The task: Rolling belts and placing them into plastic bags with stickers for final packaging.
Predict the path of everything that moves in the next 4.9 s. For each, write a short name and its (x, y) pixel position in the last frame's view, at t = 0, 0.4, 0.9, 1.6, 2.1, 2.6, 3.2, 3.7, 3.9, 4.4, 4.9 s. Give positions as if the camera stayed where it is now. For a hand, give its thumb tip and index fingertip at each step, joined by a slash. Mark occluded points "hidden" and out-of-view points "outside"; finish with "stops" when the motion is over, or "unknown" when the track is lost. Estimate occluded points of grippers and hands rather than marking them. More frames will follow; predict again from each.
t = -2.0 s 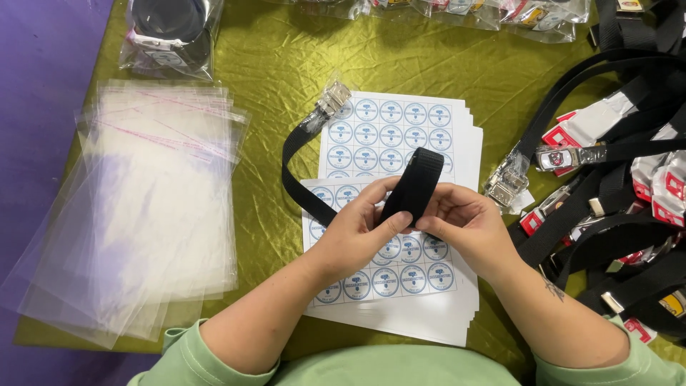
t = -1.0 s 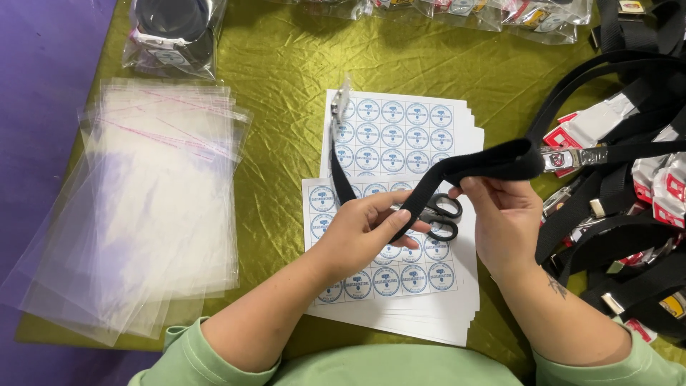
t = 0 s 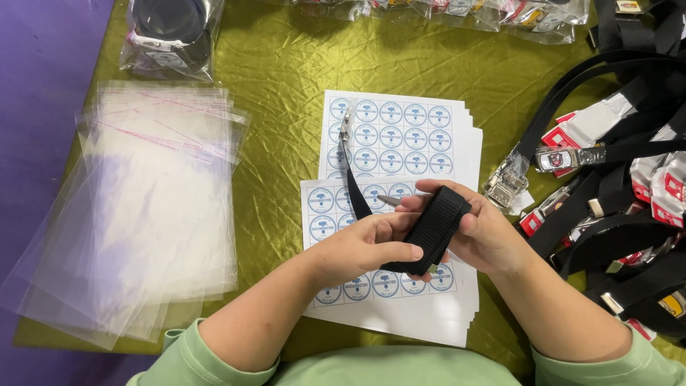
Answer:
black belt with silver buckle: (433, 228) (429, 224) (412, 194) (474, 162) (437, 216) (422, 207) (435, 226) (421, 201) (433, 195) (470, 174) (449, 193)
left hand: (423, 255)/(446, 227) (424, 248)/(443, 221) (415, 222)/(416, 180) (416, 223)/(422, 200) (418, 220)/(432, 203) (425, 233)/(439, 196) (430, 256)/(451, 227) (415, 234)/(409, 206) (423, 236)/(413, 197) (416, 227)/(419, 207) (425, 245)/(442, 216)
right hand: (470, 222)/(419, 185) (449, 229)/(417, 190) (414, 222)/(410, 184) (479, 172)/(479, 169) (442, 207)/(451, 203) (457, 210)/(459, 142) (469, 226)/(425, 188) (417, 227)/(416, 183) (438, 210)/(440, 182) (494, 161)/(482, 166) (456, 194)/(474, 178)

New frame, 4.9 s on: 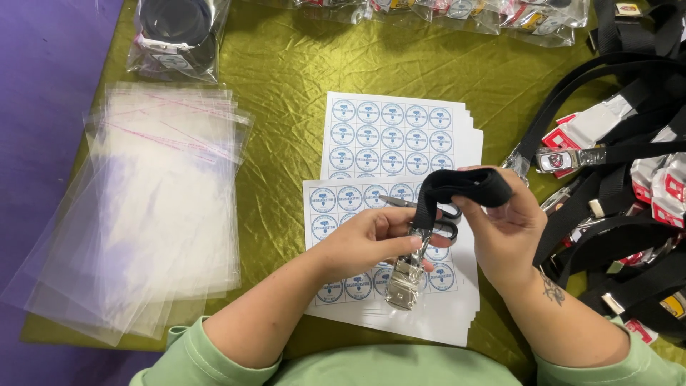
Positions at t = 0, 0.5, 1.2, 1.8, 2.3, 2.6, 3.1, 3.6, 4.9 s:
black belt with silver buckle: (450, 193) (417, 213) (424, 238) (425, 193) (422, 197) (424, 200) (421, 217) (398, 175) (406, 174)
left hand: (425, 244)/(443, 216) (429, 230)/(429, 198) (417, 256)/(443, 245) (406, 212)/(412, 173) (413, 216)/(404, 167) (387, 184)/(405, 171) (403, 222)/(412, 206) (394, 191)/(402, 178) (375, 213)/(390, 203)
right hand: (456, 194)/(475, 178) (429, 210)/(420, 203) (458, 224)/(419, 179) (437, 219)/(441, 175) (444, 191)/(437, 174) (441, 188)/(434, 174) (433, 198)/(427, 178) (400, 240)/(413, 185) (403, 217)/(394, 186)

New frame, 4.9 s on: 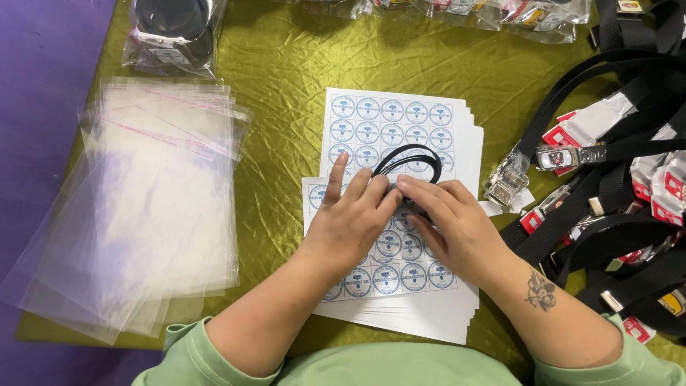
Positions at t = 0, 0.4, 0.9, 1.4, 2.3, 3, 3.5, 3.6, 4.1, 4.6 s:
black belt with silver buckle: (406, 172) (426, 165) (430, 162) (426, 156) (432, 154) (435, 153) (449, 144) (462, 133) (467, 132) (450, 142)
clear plastic bag: hidden hidden hidden (175, 200) (320, 145) (317, 132) (311, 129) (315, 129) (334, 120) (334, 117)
clear plastic bag: hidden hidden hidden (172, 206) (308, 142) stops
left hand: (375, 210)/(390, 201) (378, 193)/(395, 164) (254, 144)/(212, 103) (240, 156)/(214, 130) (385, 197)/(406, 200) (365, 192)/(344, 155) (351, 162)/(354, 152) (367, 174)/(373, 167) (376, 194)/(375, 184) (348, 175)/(358, 168)
right hand: (403, 214)/(394, 184) (429, 186)/(425, 174) (428, 187)/(430, 165) (417, 194)/(434, 144) (429, 185)/(434, 159) (438, 179)/(436, 164) (450, 168)/(454, 158) (464, 159)/(470, 151) (471, 156)/(478, 147) (457, 161)/(458, 156)

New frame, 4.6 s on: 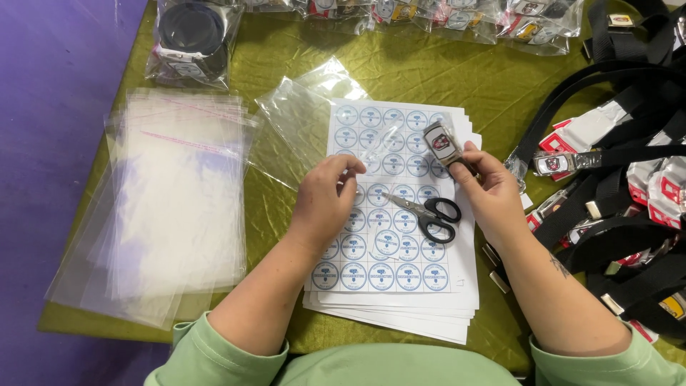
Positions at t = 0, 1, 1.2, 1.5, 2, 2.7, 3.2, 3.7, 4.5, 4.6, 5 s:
black belt with silver buckle: (448, 147) (439, 162) (425, 186) (417, 187) (420, 187) (419, 179) (405, 188) (429, 180) (405, 180) (400, 177) (402, 175)
clear plastic bag: (338, 123) (337, 126) (353, 122) (367, 116) (365, 102) (351, 109) (363, 128) (378, 117) (392, 139) (376, 134) (379, 134)
left hand: (351, 178)/(361, 172) (353, 182)/(358, 171) (362, 185)/(371, 170) (364, 179)/(381, 159) (373, 181)/(401, 156) (418, 220)/(446, 188) (413, 239)/(456, 213) (328, 152)/(318, 124) (378, 166)/(384, 166) (369, 162)/(376, 166) (397, 175)/(385, 166)
right hand: (455, 165)/(456, 161) (442, 181)/(450, 176) (426, 205)/(435, 197) (422, 203)/(431, 194) (423, 199)/(434, 196) (426, 196)/(432, 190) (408, 216)/(411, 208) (434, 201)/(445, 190) (414, 211)/(421, 190) (415, 209)/(411, 193) (419, 207)/(412, 198)

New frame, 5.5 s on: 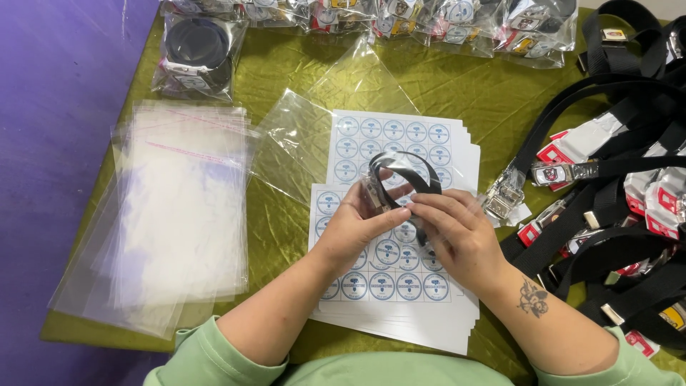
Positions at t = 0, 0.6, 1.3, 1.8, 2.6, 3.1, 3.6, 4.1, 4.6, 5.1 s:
black belt with silver buckle: (402, 183) (403, 182) (397, 186) (407, 184) (399, 180) (404, 184) (404, 185) (404, 185) (418, 193) (408, 190)
clear plastic bag: (386, 145) (393, 156) (408, 169) (425, 189) (436, 211) (448, 229) (449, 235) (450, 236) (465, 241) (465, 236)
left hand: (412, 214)/(396, 172) (399, 198)/(397, 179) (395, 200)/(399, 167) (416, 228)/(422, 194) (406, 212)/(402, 170) (361, 175)/(391, 161) (382, 185)/(399, 178) (389, 193)/(404, 177) (405, 207)/(411, 182) (393, 199)/(396, 172)
right hand: (422, 215)/(411, 208) (421, 214)/(413, 203) (416, 219)/(424, 183) (416, 224)/(413, 206) (409, 229)/(407, 197) (415, 222)/(412, 196) (414, 218)/(410, 190) (413, 218)/(407, 192) (409, 227)/(413, 205) (417, 221)/(410, 209)

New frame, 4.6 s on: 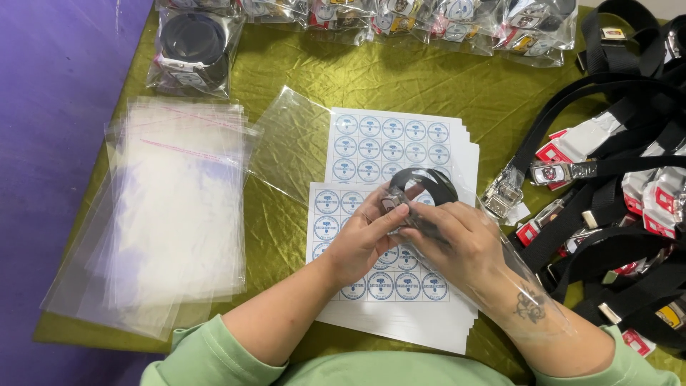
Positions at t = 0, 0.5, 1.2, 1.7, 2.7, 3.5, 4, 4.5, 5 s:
black belt with silver buckle: (419, 193) (409, 190) (402, 190) (405, 185) (403, 183) (403, 183) (397, 190) (396, 181) (403, 186)
clear plastic bag: (466, 241) (466, 236) (455, 228) (443, 225) (455, 227) (457, 225) (444, 208) (428, 203) (434, 212)
left hand: (405, 207)/(412, 182) (394, 199)/(397, 171) (396, 201)/(387, 159) (386, 200)/(373, 158) (389, 197)/(397, 178) (379, 186)/(396, 169) (376, 189)/(380, 161) (374, 186)/(376, 155) (391, 204)/(387, 165)
right hand: (409, 227)/(414, 205) (417, 221)/(410, 210) (409, 226)/(410, 193) (416, 224)/(414, 200) (417, 227)/(411, 215) (417, 222)/(419, 211) (430, 210)/(428, 201) (413, 224)/(414, 214) (421, 219)/(419, 206)

